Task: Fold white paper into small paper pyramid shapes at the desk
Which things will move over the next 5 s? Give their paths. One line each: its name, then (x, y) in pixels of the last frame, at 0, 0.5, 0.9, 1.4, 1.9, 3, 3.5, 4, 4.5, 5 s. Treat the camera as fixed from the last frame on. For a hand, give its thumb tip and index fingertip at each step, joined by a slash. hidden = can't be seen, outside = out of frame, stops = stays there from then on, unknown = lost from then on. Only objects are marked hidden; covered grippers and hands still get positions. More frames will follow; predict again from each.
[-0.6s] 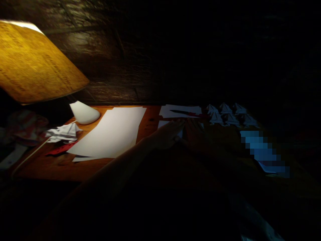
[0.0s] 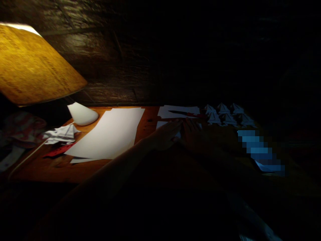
left hand: (174, 139)/(183, 126) (174, 139)/(183, 126) (175, 138)/(184, 125) (176, 138)/(184, 125) (176, 138)/(185, 125) (176, 138)/(184, 126) (175, 139)/(183, 128) (176, 139)/(184, 125) (176, 139)/(183, 125) (176, 139)/(177, 122)
right hand: (173, 138)/(183, 122) (173, 138)/(183, 123) (174, 138)/(184, 123) (175, 138)/(186, 123) (175, 137)/(185, 122) (184, 135)/(200, 120) (175, 138)/(185, 120) (176, 138)/(184, 123) stops

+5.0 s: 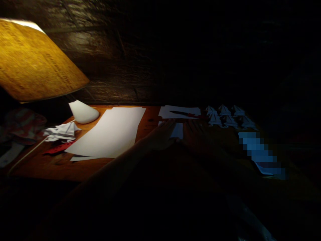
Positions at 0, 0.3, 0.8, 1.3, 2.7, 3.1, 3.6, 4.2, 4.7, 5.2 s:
left hand: (177, 139)/(178, 123) (176, 138)/(173, 121) (175, 137)/(167, 121) (174, 136)/(167, 121) (177, 136)/(180, 126) (177, 135)/(179, 128) (177, 135)/(178, 127) (175, 134)/(175, 128) (176, 134)/(170, 126) (176, 134)/(169, 127)
right hand: (176, 139)/(184, 124) (176, 139)/(185, 124) (176, 139)/(185, 123) (177, 139)/(185, 124) (182, 135)/(181, 127) (182, 132)/(181, 125) (181, 132)/(180, 124) (181, 131)/(182, 126) (182, 132)/(188, 125) (182, 132)/(194, 125)

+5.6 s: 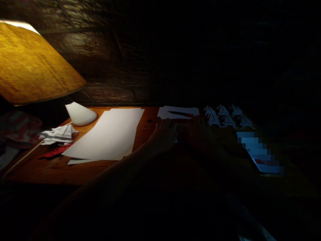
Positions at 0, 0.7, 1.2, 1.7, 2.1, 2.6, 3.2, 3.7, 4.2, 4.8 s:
folded white paper sheet: (176, 133) (176, 133) (175, 132) (176, 132) (174, 132) (174, 132) (174, 133) (175, 133) (175, 127) (176, 120)
left hand: (175, 133)/(174, 127) (175, 133)/(176, 128) (175, 134)/(176, 127) (175, 133)/(176, 127) (174, 133)/(174, 127) (172, 134)/(165, 128) (165, 130)/(159, 125) (165, 131)/(160, 124) (167, 117)/(163, 114) (163, 111)/(162, 113)
right hand: (182, 130)/(188, 124) (181, 130)/(178, 126) (179, 130)/(179, 126) (180, 129)/(179, 125) (182, 129)/(181, 125) (189, 128)/(190, 127) (196, 126)/(197, 126) (193, 128)/(194, 123) (193, 125)/(192, 121) (196, 117)/(196, 119)

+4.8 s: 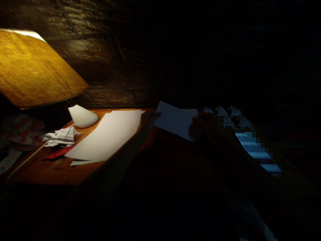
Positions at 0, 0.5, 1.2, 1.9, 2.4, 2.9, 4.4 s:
folded white paper sheet: (176, 121) (176, 128) (176, 126) (181, 115) (180, 121) (182, 116) (180, 128)
left hand: (163, 112)/(162, 114) (161, 111)/(159, 116) (160, 110)/(156, 116) (162, 112)/(160, 116) (159, 106)/(161, 110) (172, 122)/(170, 123) (173, 125)/(171, 123)
right hand: (195, 118)/(195, 120) (193, 119)/(194, 121) (198, 113)/(201, 117) (199, 113)/(201, 114) (191, 121)/(190, 120) (187, 124)/(186, 123) (188, 125)/(189, 127)

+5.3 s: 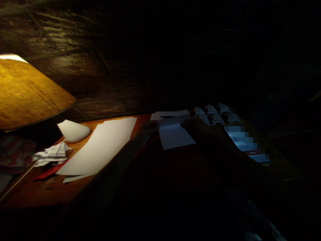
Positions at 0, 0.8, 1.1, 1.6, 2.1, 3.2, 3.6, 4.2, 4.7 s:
folded white paper sheet: (175, 133) (172, 132) (169, 126) (167, 136) (166, 135) stops
left hand: (161, 129)/(162, 125) (167, 131)/(164, 125) (167, 132)/(162, 123) (167, 128)/(163, 128) (166, 128)/(160, 128) (161, 122)/(160, 129) stops
right hand: (180, 125)/(183, 126) (175, 130)/(177, 119) (176, 126)/(177, 124) (172, 131)/(172, 129) (172, 127)/(178, 134) (176, 125)/(177, 130) stops

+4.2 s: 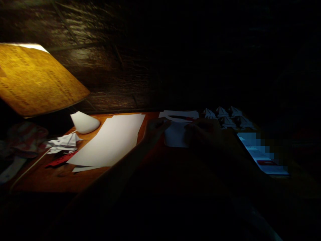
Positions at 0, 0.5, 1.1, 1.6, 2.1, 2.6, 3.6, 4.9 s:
left hand: (174, 121)/(171, 128) (174, 121)/(171, 128) (170, 124)/(169, 124) (169, 124)/(169, 123) (170, 122)/(162, 117) (171, 122)/(160, 117) (173, 122)/(172, 121) (172, 122)/(169, 127)

